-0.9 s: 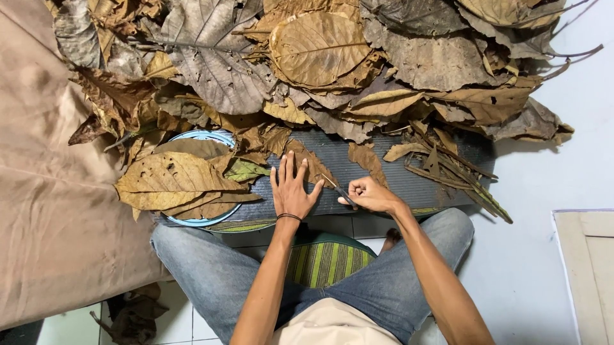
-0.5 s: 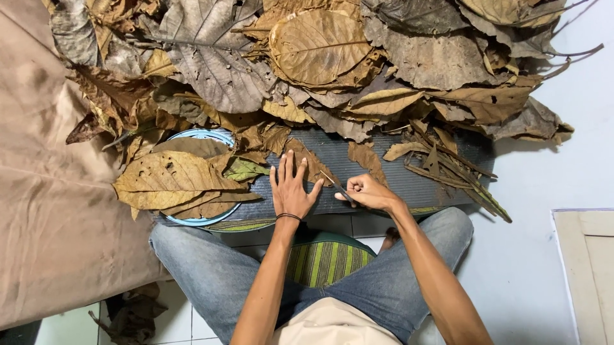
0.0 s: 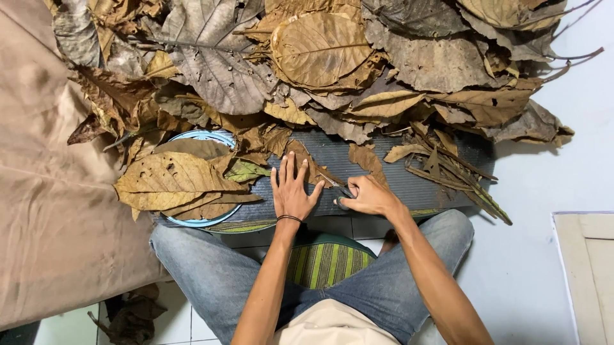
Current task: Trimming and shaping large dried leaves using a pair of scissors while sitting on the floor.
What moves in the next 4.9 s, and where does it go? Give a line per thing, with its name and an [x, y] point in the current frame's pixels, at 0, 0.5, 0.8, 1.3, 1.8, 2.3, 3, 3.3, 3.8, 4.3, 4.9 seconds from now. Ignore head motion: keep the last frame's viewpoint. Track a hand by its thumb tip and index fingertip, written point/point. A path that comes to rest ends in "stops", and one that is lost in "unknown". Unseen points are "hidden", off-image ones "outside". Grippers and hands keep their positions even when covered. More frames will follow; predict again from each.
green-handled scissors: [342, 191] [337, 187] [334, 185] [334, 184] [334, 183] [332, 181] [332, 179] [332, 179] [331, 177] [330, 176] [326, 172]
left hand: [324, 182]/[306, 162] [324, 182]/[306, 162] [324, 182]/[306, 161] [324, 180]/[309, 159] [324, 180]/[306, 158] [323, 181]/[305, 157] [320, 185]/[315, 171] stops
right hand: [345, 203]/[361, 197] [343, 201]/[356, 195] [337, 200]/[351, 194] [339, 191]/[350, 193] [339, 189]/[347, 191] [337, 187]/[346, 188] [336, 187]/[345, 189] [339, 190]/[347, 188] [340, 187]/[348, 186] [339, 186]/[347, 184] [330, 185]/[344, 180]

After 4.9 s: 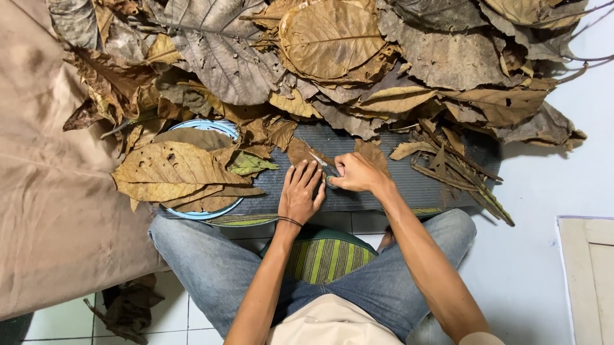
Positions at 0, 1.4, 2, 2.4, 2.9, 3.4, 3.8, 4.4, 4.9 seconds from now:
green-handled scissors: [329, 170] [322, 163] [319, 159] [328, 153] [360, 180] [343, 181] [343, 180] [405, 184] [405, 182]
narrow leaf midrib strip: hidden hidden hidden [328, 142] [337, 151] stops
right hand: [333, 182]/[347, 178] [326, 176]/[340, 170] [323, 171]/[336, 167] [332, 165]/[343, 162] [361, 195]/[373, 191] [344, 195]/[354, 189] [345, 192]/[351, 192] [408, 201]/[412, 191] [350, 161]/[355, 155]

